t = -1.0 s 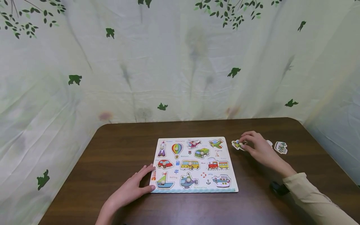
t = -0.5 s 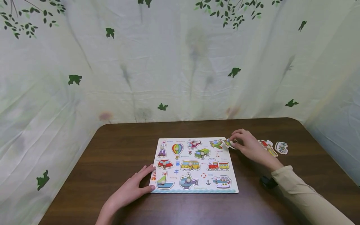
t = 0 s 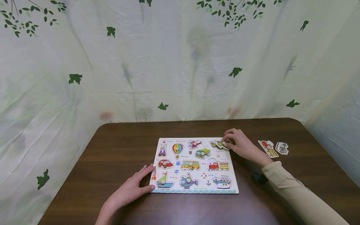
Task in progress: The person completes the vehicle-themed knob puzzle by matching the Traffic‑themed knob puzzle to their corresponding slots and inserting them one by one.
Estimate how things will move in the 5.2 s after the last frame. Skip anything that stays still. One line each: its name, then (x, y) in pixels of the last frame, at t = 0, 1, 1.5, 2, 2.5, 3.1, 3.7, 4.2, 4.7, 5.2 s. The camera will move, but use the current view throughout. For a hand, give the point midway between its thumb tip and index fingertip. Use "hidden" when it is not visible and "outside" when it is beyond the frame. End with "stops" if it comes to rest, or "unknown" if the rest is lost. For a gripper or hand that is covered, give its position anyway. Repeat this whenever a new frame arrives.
right hand: (218, 143) (211, 145) (213, 145) (219, 142) (231, 140) (247, 142) (262, 141) (275, 143) (277, 144) (277, 147)

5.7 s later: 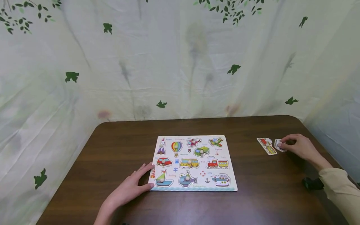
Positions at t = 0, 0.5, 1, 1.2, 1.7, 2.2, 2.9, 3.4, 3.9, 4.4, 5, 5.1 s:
blue and white ship puzzle piece: (280, 145) (280, 144) (279, 143) (275, 143) (270, 148) (261, 151) (249, 156) (239, 166) (229, 174) (223, 179) (220, 181) (220, 181)
right hand: (274, 144) (274, 143) (274, 143) (271, 143) (264, 147) (257, 152) (244, 159) (234, 166) (225, 174) (220, 178) (216, 181) (215, 181)

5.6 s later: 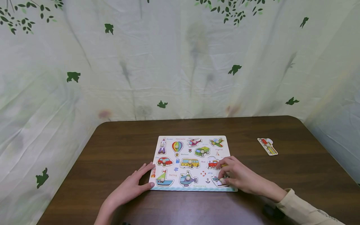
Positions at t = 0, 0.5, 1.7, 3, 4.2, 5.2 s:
right hand: (215, 181) (215, 182) (215, 182) (224, 173) (254, 147) (262, 143)

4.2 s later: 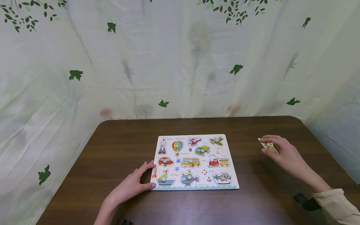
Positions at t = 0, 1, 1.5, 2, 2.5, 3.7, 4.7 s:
red and yellow train puzzle piece: (268, 146) (268, 146) (268, 144) (268, 143) (268, 142) (254, 146) (234, 157)
right hand: (255, 147) (263, 143) (261, 143) (263, 143) (263, 143) (250, 148) (230, 158)

